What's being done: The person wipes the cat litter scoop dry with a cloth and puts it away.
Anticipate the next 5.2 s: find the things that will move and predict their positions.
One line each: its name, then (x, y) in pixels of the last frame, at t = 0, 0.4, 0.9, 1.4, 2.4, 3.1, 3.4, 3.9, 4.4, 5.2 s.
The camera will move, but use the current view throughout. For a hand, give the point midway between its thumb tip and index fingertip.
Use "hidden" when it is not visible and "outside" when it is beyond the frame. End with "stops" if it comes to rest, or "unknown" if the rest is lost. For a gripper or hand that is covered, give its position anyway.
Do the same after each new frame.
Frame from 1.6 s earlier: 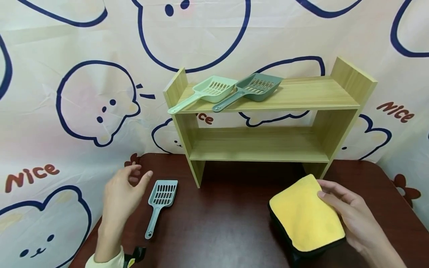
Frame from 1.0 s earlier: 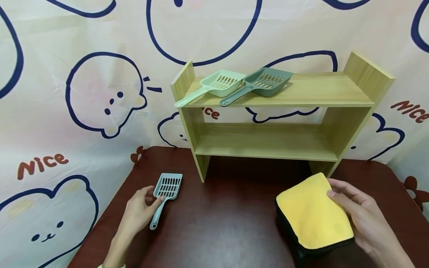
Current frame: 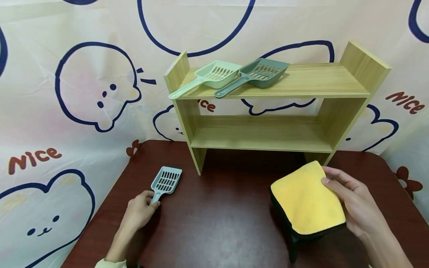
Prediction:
light blue litter scoop: (164, 185) (166, 186) (175, 184) (203, 174) (237, 159) (238, 162) (238, 163) (240, 167) (251, 176) (253, 179)
yellow cloth with black edge: (308, 201) (308, 200) (308, 199) (306, 195) (297, 178) (294, 180) (294, 179) (296, 181) (294, 192) (297, 198)
left hand: (152, 199) (149, 198) (156, 196) (181, 185) (216, 168) (217, 170) (217, 171) (219, 174) (233, 181) (236, 182)
right hand: (317, 174) (317, 173) (316, 174) (313, 169) (303, 152) (299, 154) (299, 154) (297, 155) (284, 160) (286, 162)

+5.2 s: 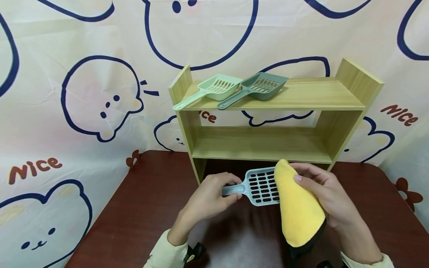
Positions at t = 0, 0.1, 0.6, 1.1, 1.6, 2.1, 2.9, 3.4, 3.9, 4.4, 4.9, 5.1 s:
light blue litter scoop: (255, 188) (255, 189) (253, 192) (257, 192) (255, 191) (256, 193) (253, 189) (254, 187) (256, 192) (252, 187) (248, 178) (247, 176)
yellow cloth with black edge: (299, 207) (293, 208) (275, 213) (284, 212) (286, 212) (277, 216) (286, 212) (284, 212) (278, 218) (285, 212) (297, 199) (296, 197)
left hand: (237, 191) (239, 193) (242, 197) (241, 195) (239, 195) (244, 197) (238, 193) (239, 192) (244, 196) (238, 191) (230, 184) (228, 183)
right hand: (287, 171) (279, 174) (258, 186) (271, 184) (274, 181) (260, 189) (271, 186) (268, 185) (259, 192) (270, 184) (290, 174) (293, 171)

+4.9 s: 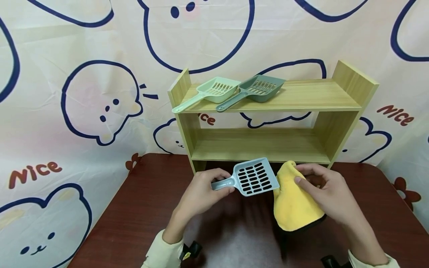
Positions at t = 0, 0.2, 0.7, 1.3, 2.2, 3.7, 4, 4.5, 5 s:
light blue litter scoop: (247, 179) (246, 177) (247, 176) (252, 179) (258, 178) (255, 182) (256, 181) (256, 177) (255, 176)
yellow cloth with black edge: (296, 199) (295, 198) (290, 196) (287, 200) (276, 205) (288, 199) (284, 200) (272, 206) (266, 211)
left hand: (229, 185) (227, 184) (227, 183) (232, 185) (239, 187) (234, 189) (235, 188) stops
right hand: (289, 174) (292, 172) (292, 170) (287, 170) (281, 173) (291, 169) (288, 171) (276, 174) (269, 178)

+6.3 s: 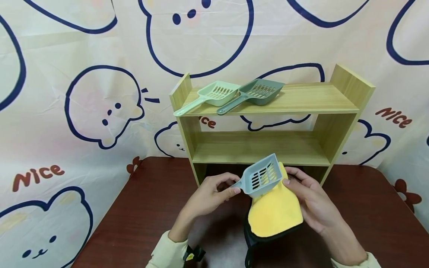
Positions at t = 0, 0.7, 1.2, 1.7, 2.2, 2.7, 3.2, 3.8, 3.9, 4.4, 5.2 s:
light blue litter scoop: (256, 179) (253, 187) (255, 188) (255, 188) (250, 187) (253, 187) (255, 188) (247, 175) (245, 172) (245, 168) (247, 167)
yellow cloth with black edge: (276, 208) (287, 199) (278, 208) (272, 212) (278, 205) (274, 211) (273, 215) (285, 206) (285, 206) (277, 209) (275, 211)
left hand: (237, 188) (233, 190) (235, 190) (236, 191) (229, 189) (234, 190) (235, 192) (227, 182) (225, 180) (225, 178) (228, 178)
right hand: (278, 176) (291, 172) (278, 175) (271, 180) (278, 176) (273, 179) (271, 181) (284, 177) (285, 177) (276, 182) (275, 181)

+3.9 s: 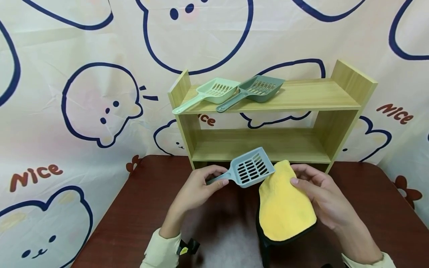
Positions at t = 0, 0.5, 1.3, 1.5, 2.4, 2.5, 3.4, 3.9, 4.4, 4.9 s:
yellow cloth with black edge: (286, 205) (277, 207) (275, 209) (281, 204) (274, 205) (272, 206) (281, 201) (271, 210) (272, 210) (283, 206)
right hand: (285, 175) (276, 180) (275, 180) (282, 176) (274, 180) (272, 181) (283, 174) (269, 184) (270, 182) (286, 178)

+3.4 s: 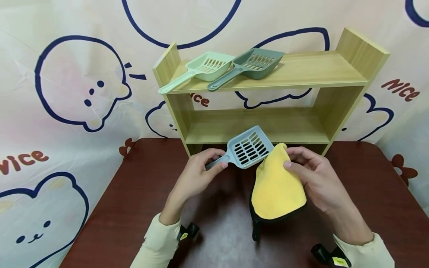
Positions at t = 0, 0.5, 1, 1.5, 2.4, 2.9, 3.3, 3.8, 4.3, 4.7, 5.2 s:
light blue litter scoop: (242, 151) (245, 150) (243, 149) (240, 151) (237, 150) (242, 148) (249, 141) (266, 125) (287, 97) (300, 76) (304, 67)
yellow cloth with black edge: (277, 186) (266, 196) (267, 196) (278, 192) (295, 204) (311, 215) stops
left hand: (223, 161) (226, 162) (224, 161) (220, 163) (217, 164) (220, 162) (225, 153) (238, 137) (258, 110) (274, 88) (280, 82)
right hand: (280, 159) (264, 169) (266, 167) (283, 163) (302, 181) (318, 192) (338, 188) (346, 189) (340, 189) stops

